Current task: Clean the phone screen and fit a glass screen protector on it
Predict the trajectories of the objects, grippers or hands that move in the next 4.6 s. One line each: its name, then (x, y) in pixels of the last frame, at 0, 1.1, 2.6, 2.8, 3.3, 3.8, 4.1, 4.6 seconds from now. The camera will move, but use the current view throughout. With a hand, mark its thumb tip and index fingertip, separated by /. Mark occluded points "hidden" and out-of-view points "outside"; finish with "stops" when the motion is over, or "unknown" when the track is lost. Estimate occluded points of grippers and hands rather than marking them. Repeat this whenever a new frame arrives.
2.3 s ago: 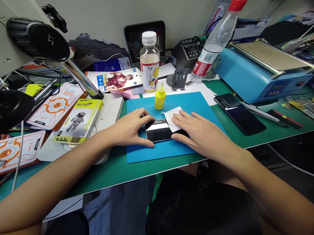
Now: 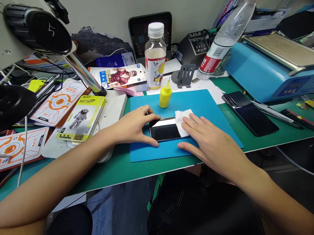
white cleaning wipe: (184, 121) (175, 121) (187, 120) (190, 120) (161, 123) (191, 132) (188, 130) (187, 127)
black smartphone with silver edge: (170, 129) (170, 129) (170, 128) (172, 128) (179, 127) (171, 128) stops
left hand: (159, 147)/(161, 119) (160, 146)/(161, 118) (160, 144)/(159, 119) (160, 145)/(160, 120) (156, 130)/(160, 110) (160, 146)/(162, 119) stops
right hand: (178, 142)/(180, 122) (165, 147)/(171, 121) (177, 149)/(184, 122) (178, 149)/(185, 121) (140, 177)/(148, 130) (187, 162)/(186, 132) (194, 157)/(186, 133) (200, 144)/(185, 133)

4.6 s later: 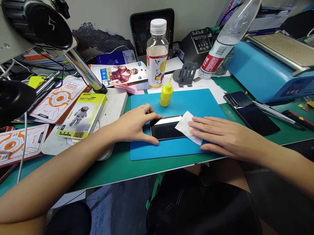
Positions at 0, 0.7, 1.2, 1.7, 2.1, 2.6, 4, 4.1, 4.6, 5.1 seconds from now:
white cleaning wipe: (188, 127) (193, 136) (191, 139) (193, 139) (193, 139) (192, 139) (177, 142) (180, 141) (175, 141) (173, 140)
black smartphone with silver edge: (171, 128) (171, 127) (171, 128) (171, 128) (171, 128) (171, 128) (157, 129) (161, 128) (156, 129) (156, 130)
left hand: (160, 145)/(162, 118) (160, 145)/(162, 118) (160, 145)/(162, 118) (160, 145)/(161, 118) (159, 145)/(162, 118) (159, 145)/(161, 118) (158, 145)/(161, 119) (158, 145)/(161, 119) (158, 145)/(158, 122) (158, 144)/(157, 123)
right hand: (201, 144)/(186, 132) (182, 131)/(193, 133) (183, 132)/(191, 135) (185, 134)/(191, 135) (183, 134)/(189, 135) (178, 134)/(185, 135) (165, 137)/(171, 138) (166, 135)/(173, 136) (163, 136)/(169, 136) (161, 134)/(168, 135)

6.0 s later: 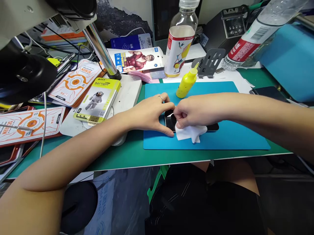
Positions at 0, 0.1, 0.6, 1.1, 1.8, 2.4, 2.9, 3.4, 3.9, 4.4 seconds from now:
white cleaning wipe: (190, 133) (186, 134) (215, 129) (188, 118) (204, 125) (193, 123) (174, 106) (174, 114) (183, 118) (179, 112)
black smartphone with silver edge: (171, 121) (169, 121) (189, 120) (186, 120) (189, 121) (193, 121) (199, 119) (196, 118) (195, 118) (200, 119)
left hand: (174, 137)/(172, 115) (174, 136)/(172, 115) (174, 137)/(177, 110) (173, 137)/(177, 110) (174, 137)/(177, 110) (177, 137)/(178, 110) (184, 133)/(180, 96) (184, 138)/(177, 105) (180, 140)/(182, 107) (179, 139)/(182, 104)
right hand: (177, 125)/(183, 127) (175, 126)/(180, 128) (203, 119)/(212, 125) (193, 129)/(185, 123) (207, 135)/(198, 126) (184, 150)/(189, 124) (154, 159)/(160, 116) (163, 152)/(169, 116) (177, 151)/(182, 122) (159, 142)/(172, 112)

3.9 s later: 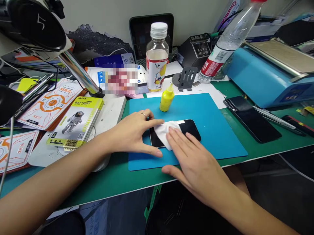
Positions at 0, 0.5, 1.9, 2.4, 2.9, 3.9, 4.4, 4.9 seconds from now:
white cleaning wipe: (166, 133) (162, 127) (160, 137) (183, 120) (155, 133) (160, 124) (186, 125) (194, 133)
left hand: (164, 157)/(165, 121) (163, 155)/(165, 118) (159, 126)/(159, 124) (165, 124)/(156, 113) (159, 119)/(156, 115) (164, 136)/(166, 116) (165, 152)/(166, 120) (163, 153)/(153, 126)
right hand: (162, 169)/(166, 136) (143, 161)/(156, 126) (147, 184)/(156, 140) (159, 157)/(176, 121) (132, 185)/(149, 135) (131, 170)/(145, 128) (176, 155)/(181, 127) (190, 157)/(192, 136)

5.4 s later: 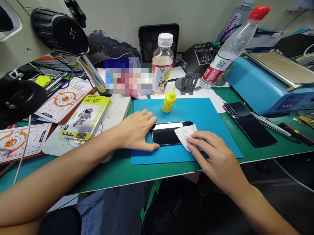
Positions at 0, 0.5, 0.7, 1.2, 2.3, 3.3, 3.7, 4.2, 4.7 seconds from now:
white cleaning wipe: (185, 135) (183, 139) (182, 140) (184, 141) (186, 143) (182, 140) (182, 138) (174, 140) (176, 139)
black smartphone with silver edge: (172, 133) (171, 133) (171, 133) (171, 134) (170, 133) (166, 134) (165, 134) (160, 135) (159, 134)
right hand: (191, 145)/(186, 141) (179, 139)/(186, 141) (177, 138)/(188, 140) (177, 138)/(189, 142) (174, 136)/(186, 141) (171, 137)/(180, 137) (170, 137)/(179, 137) (165, 137)/(171, 138) (164, 137)/(169, 138)

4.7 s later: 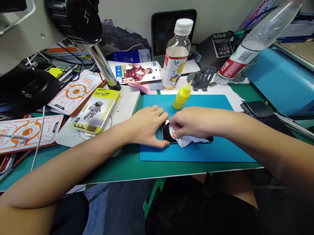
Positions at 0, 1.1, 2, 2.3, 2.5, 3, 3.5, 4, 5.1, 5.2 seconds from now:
white cleaning wipe: (187, 138) (185, 122) (198, 120) (176, 129) (194, 128) (205, 120) (206, 120) hidden (222, 98) (222, 98)
black smartphone with silver edge: (169, 132) (182, 132) (184, 132) (191, 133) (185, 132) (186, 132) (187, 132) (184, 127) (189, 116) (191, 117)
left hand: (167, 143)/(162, 125) (169, 144)/(161, 127) (169, 144)/(161, 126) (173, 153)/(160, 127) (171, 149)/(161, 125) (169, 144)/(163, 123) (170, 143)/(164, 124) (171, 140)/(170, 118) (185, 131)/(185, 103) (186, 133)/(186, 104)
right hand: (175, 135)/(180, 136) (178, 156)/(181, 125) (177, 159)/(194, 120) (165, 178)/(172, 131) (194, 155)/(189, 131) (198, 143)/(204, 119) (196, 148)/(203, 119) (182, 143)/(172, 110) (189, 126)/(181, 106) (190, 124)/(185, 106)

